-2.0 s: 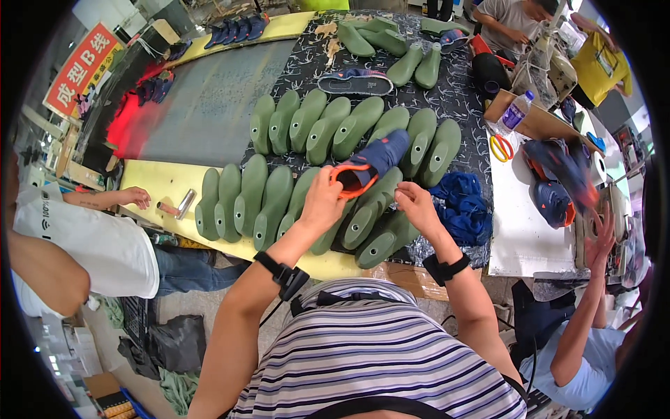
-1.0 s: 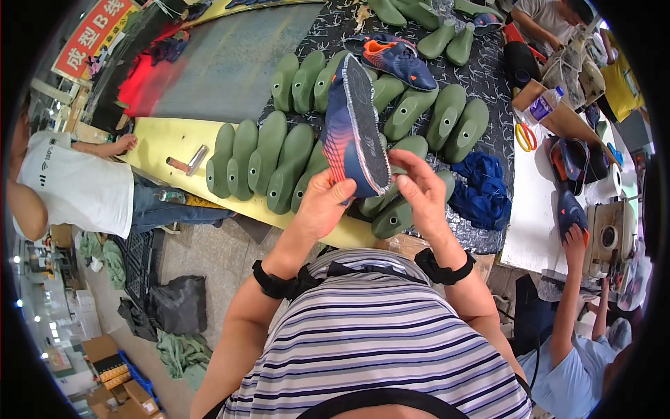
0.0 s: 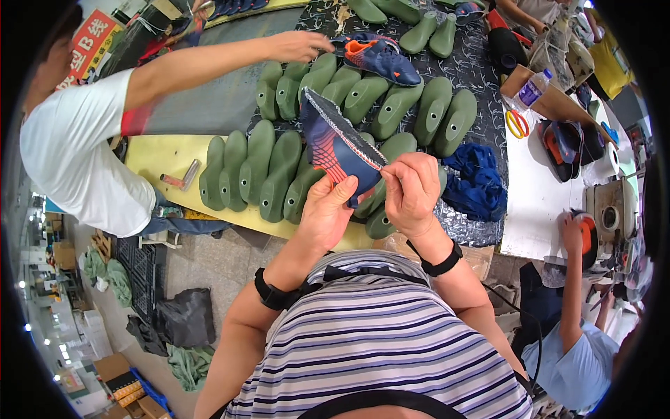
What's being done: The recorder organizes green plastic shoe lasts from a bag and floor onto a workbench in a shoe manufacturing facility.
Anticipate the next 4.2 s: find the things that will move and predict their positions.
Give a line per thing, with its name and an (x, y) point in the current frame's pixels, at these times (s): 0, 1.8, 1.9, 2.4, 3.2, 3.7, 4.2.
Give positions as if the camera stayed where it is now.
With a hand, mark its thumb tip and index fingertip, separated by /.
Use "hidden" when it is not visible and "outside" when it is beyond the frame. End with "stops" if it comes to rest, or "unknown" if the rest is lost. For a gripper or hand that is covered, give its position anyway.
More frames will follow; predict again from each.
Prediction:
navy and orange shoe upper: (340, 145) (386, 10) (572, 123) (537, 149) hidden hidden hidden
left hand: (349, 176)/(360, 160) (479, 141)/(487, 128) (511, 159)/(522, 151) (366, 259)/(368, 246) (284, 368)/(280, 366) (284, 382)/(286, 380) (300, 376)/(304, 372)
right hand: (385, 171)/(392, 168) (394, 223)/(396, 226) (401, 230)/(403, 232) (425, 238)/(426, 238) (284, 319)/(288, 314) (240, 316)/(241, 310) (206, 352)/(207, 348)

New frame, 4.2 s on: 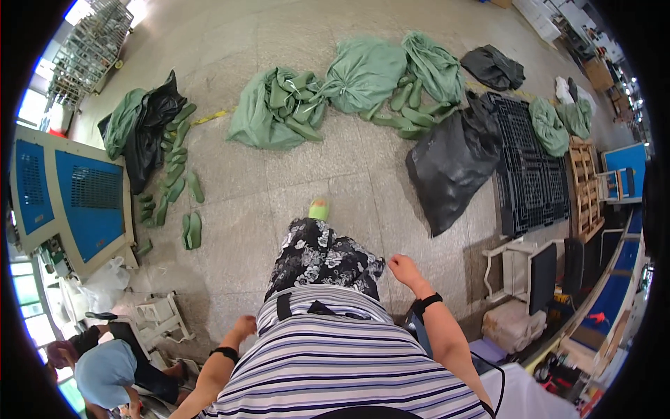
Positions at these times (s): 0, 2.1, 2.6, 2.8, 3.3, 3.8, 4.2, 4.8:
string-tied bundle of green shoe lasts: (293, 94) (294, 102) (297, 103) (297, 105) (298, 107) (297, 108) (302, 108) (300, 196)
left hand: (256, 321)/(257, 320) (293, 103)/(293, 104) (280, 98)/(282, 99) (277, 94)/(276, 95) (277, 91)/(277, 94) (282, 90)/(282, 93) (302, 105)/(302, 107) (289, 188)/(290, 189)
right hand: (390, 262)/(392, 263) (378, 136)/(380, 136) (376, 152)/(377, 152) (374, 153)/(375, 153) (373, 149)/(374, 149) (374, 144)/(375, 144) (374, 144)/(376, 146) (385, 170)/(386, 170)

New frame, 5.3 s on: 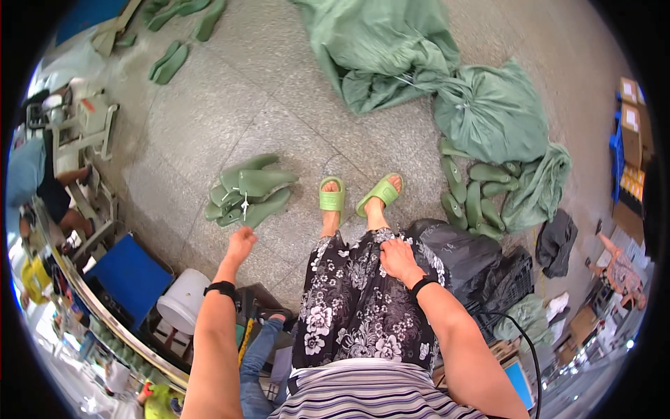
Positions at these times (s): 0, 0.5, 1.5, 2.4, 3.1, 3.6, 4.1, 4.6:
green woven sack: (377, 47) (377, 47) (383, 49) (384, 60) (330, 60) (341, 69) (264, 68) (243, 129)
left hand: (254, 237)/(251, 231) (250, 254)/(248, 249) (401, 77)/(406, 64) (346, 71)/(345, 70) (208, 82)/(206, 88) (355, 55)/(368, 53) (167, 102)/(176, 97) (173, 221)/(175, 216)
right hand: (384, 254)/(385, 250) (409, 208)/(409, 207) (439, 99)/(450, 90) (391, 111)/(392, 104) (346, 114)/(353, 79) (403, 118)/(400, 118) (260, 108)/(267, 109) (186, 227)/(184, 210)

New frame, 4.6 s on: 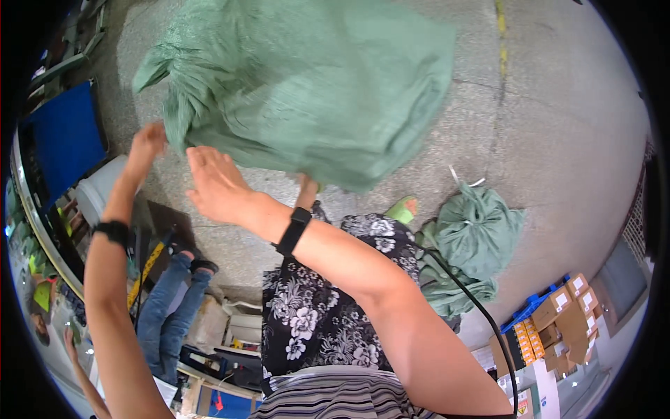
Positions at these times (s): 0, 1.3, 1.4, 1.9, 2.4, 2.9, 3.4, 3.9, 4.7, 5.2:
green woven sack: (309, 84) (332, 96) (334, 95) (272, 80) (272, 80) (272, 80) (272, 80) (272, 80) (357, 105) (333, 90)
left hand: (162, 137)/(168, 129) (299, 192)/(301, 194) (305, 189)/(305, 192) (291, 241)/(295, 243) (277, 284)/(279, 281) (282, 277)/(274, 267) (268, 261)/(264, 250) (280, 249)/(280, 244) (305, 182)/(307, 181) (330, 173)/(331, 172)
right hand: (191, 189)/(197, 159) (423, 30)/(427, 34) (426, 25)/(430, 31) (412, 63)/(423, 66) (415, 114)/(417, 112) (477, 104)/(472, 97) (481, 125)/(471, 119) (496, 57)/(495, 61) (426, 9)/(432, 13) (416, 24)/(429, 29)

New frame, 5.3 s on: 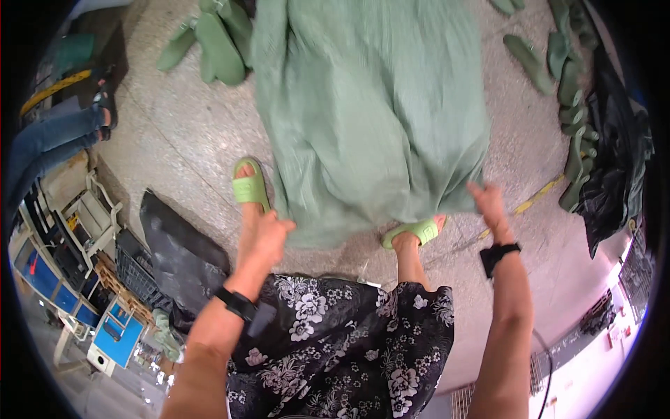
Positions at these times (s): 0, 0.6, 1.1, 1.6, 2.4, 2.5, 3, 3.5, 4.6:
green woven sack: (368, 117) (317, 316) (130, 397) hidden hidden hidden (84, 249) (313, 160) outside
left hand: (292, 223)/(289, 212) (209, 376)/(213, 348) outside/(177, 418) unknown
right hand: (472, 188)/(474, 195) (493, 411)/(493, 380) outside unknown

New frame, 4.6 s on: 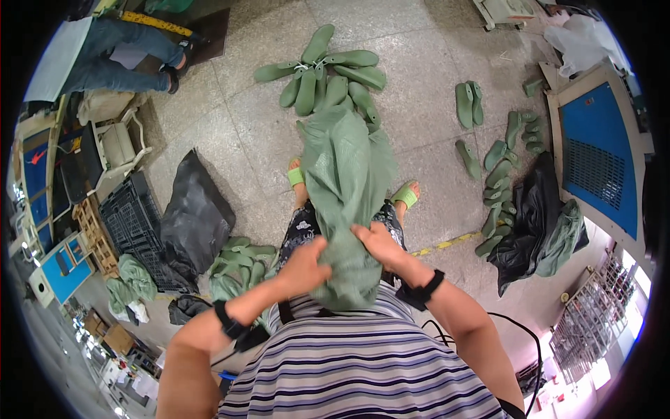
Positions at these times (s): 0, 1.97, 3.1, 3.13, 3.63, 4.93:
green woven sack: (348, 194) (335, 229) (350, 147) stops
pair of green shoe lasts: (469, 104) (469, 104) (469, 104) (469, 104) (471, 105) outside
single green shoe last: (468, 159) (468, 159) (468, 159) (468, 159) (472, 161) (508, 102)
left hand: (325, 264)/(324, 249) (285, 249)/(287, 242) (412, 91)/(411, 87) (423, 88)/(422, 85) (476, 87)/(480, 89) outside
right hand: (356, 231)/(356, 239) (379, 234)/(373, 231) (478, 162)/(474, 163) (481, 151)/(475, 151) (466, 133)/(465, 140) (530, 106)/(530, 116)

